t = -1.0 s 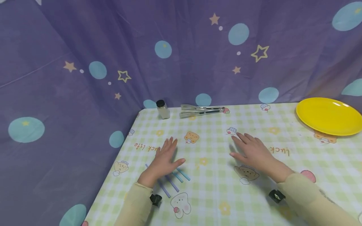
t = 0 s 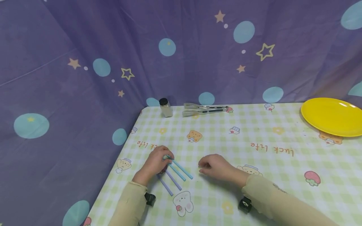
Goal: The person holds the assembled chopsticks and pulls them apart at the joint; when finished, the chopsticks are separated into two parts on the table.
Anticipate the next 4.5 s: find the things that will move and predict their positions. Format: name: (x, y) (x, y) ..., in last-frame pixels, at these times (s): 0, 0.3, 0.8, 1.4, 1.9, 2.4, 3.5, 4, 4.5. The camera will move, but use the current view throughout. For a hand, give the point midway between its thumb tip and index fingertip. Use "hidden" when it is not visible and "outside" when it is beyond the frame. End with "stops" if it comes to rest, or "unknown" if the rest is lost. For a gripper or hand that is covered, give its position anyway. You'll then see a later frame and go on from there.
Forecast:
blue chopstick handle half: (186, 172) (185, 172) (187, 170) (194, 164) (211, 158) (233, 155) (244, 156) (245, 157) (249, 156)
blue chopstick tip half: (172, 161) (172, 160) (173, 160) (177, 158) (191, 156) (211, 154) (225, 155) stops
left hand: (169, 160) (169, 160) (170, 161) (174, 157) (188, 155) (208, 155) (229, 156) (230, 156) (227, 155)
right hand: (195, 168) (188, 174) (187, 176) (196, 165) (212, 159) (233, 156) (232, 156) (233, 156) (237, 156)

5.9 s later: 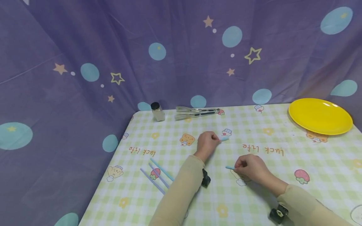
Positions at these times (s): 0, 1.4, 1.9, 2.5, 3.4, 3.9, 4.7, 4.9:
blue chopstick handle half: (170, 176) (170, 176) (170, 176) (172, 178) (178, 172) (196, 165) (228, 161) (234, 161)
blue chopstick tip half: (157, 164) (157, 164) (157, 164) (158, 164) (160, 166) (175, 163) (207, 161) (213, 161)
left hand: (216, 141) (180, 156) (161, 163) (157, 165) (159, 167) (171, 163) (202, 162) (210, 162)
right hand: (231, 170) (205, 165) (184, 175) (174, 184) (181, 174) (196, 166) (230, 161) (236, 161)

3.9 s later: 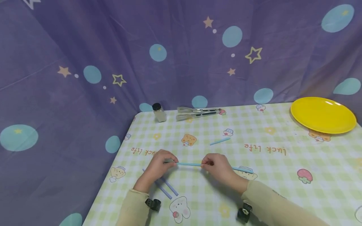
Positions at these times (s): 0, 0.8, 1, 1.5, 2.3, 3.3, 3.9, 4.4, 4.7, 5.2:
blue chopstick handle half: (197, 165) (230, 160) (236, 161) (242, 161) (241, 162) (241, 161) (245, 161) (248, 157) (251, 155) (252, 154)
blue chopstick tip half: (176, 163) (209, 161) (214, 161) (220, 161) (221, 161) (220, 160) (218, 159) (213, 151) (210, 148) (209, 146)
left hand: (173, 164) (204, 162) (212, 162) (221, 162) (225, 162) (225, 161) (221, 159) (212, 151) (208, 147) (206, 147)
right hand: (198, 166) (231, 161) (238, 161) (235, 161) (229, 162) (229, 161) (232, 160) (238, 158) (240, 155) (243, 152)

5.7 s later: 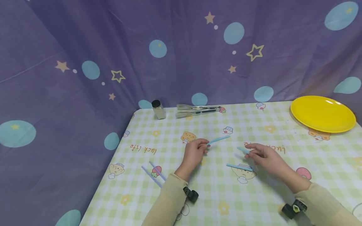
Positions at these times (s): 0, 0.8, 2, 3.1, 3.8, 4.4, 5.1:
blue chopstick handle half: (247, 153) (239, 162) (238, 166) stops
blue chopstick tip half: (212, 143) (217, 143) (220, 140) stops
left hand: (204, 143) (209, 142) (212, 141) (212, 140) (202, 143) (184, 151) (160, 158)
right hand: (243, 150) (235, 161) (234, 165) (235, 165) (236, 160) (223, 150) (196, 164)

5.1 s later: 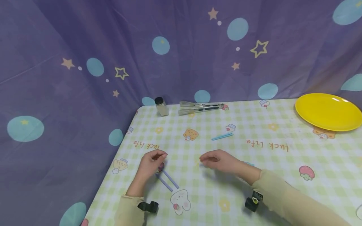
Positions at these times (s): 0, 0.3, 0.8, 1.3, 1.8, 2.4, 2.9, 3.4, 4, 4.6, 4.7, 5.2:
purple chopstick handle half: (172, 181) (172, 181) (172, 181) (172, 181) (173, 179) (175, 175) (178, 172) (189, 166) (205, 160) (218, 157) (220, 157) (230, 158)
purple chopstick tip half: (157, 164) (157, 164) (158, 165) (159, 165) (159, 164) (159, 163) (160, 163) (169, 160) (182, 157) (198, 157) (199, 157) (211, 157)
left hand: (162, 155) (156, 158) (155, 164) (155, 164) (156, 164) (157, 164) (157, 164) (163, 160) (179, 155) (195, 157) (197, 157) (209, 157)
right hand: (198, 161) (187, 171) (176, 179) (174, 183) (174, 185) (177, 179) (181, 174) (191, 167) (204, 160) (220, 156) (222, 156) (227, 157)

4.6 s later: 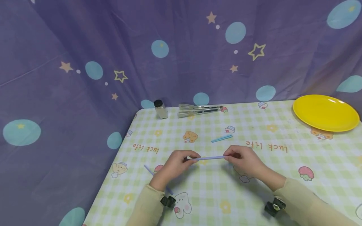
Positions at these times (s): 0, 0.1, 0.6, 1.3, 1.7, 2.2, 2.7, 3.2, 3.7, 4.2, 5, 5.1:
purple chopstick handle half: (221, 157) (223, 157) (233, 158) (239, 158) (239, 160) (240, 159) (240, 159) (241, 158) (241, 159) (241, 159) (246, 157) (248, 156)
purple chopstick tip half: (199, 159) (200, 158) (212, 158) (220, 158) (220, 160) (220, 159) (220, 159) (221, 157) (221, 158) (221, 158) (219, 155) (218, 155)
left hand: (195, 159) (197, 159) (209, 159) (223, 159) (225, 161) (225, 159) (225, 160) (224, 158) (225, 159) (225, 159) (221, 155) (219, 155)
right hand: (220, 158) (223, 158) (228, 159) (228, 159) (229, 161) (229, 159) (230, 160) (229, 159) (229, 160) (229, 160) (233, 157) (236, 156)

